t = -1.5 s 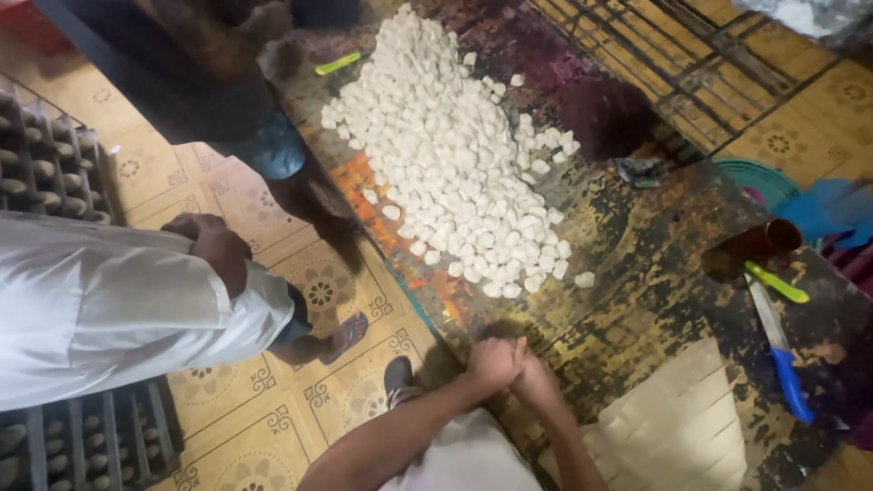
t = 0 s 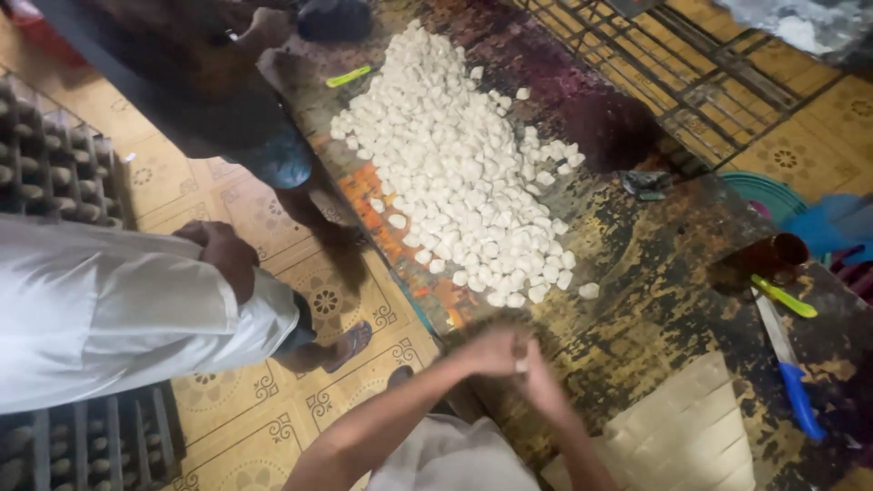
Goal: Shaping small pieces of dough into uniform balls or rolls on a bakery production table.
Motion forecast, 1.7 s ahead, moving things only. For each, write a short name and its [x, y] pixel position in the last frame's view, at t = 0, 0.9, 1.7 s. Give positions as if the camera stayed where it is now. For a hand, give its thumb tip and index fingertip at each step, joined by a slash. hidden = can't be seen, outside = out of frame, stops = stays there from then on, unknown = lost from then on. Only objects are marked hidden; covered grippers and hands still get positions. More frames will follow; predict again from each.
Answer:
hand-sized lump of dough: [521, 364] hidden [473, 351]
left hand: [517, 351]/[521, 350] [526, 381]/[520, 386] [526, 286]/[523, 253]
right hand: [514, 367]/[520, 346] [527, 376]/[518, 379] [473, 352]/[476, 357]

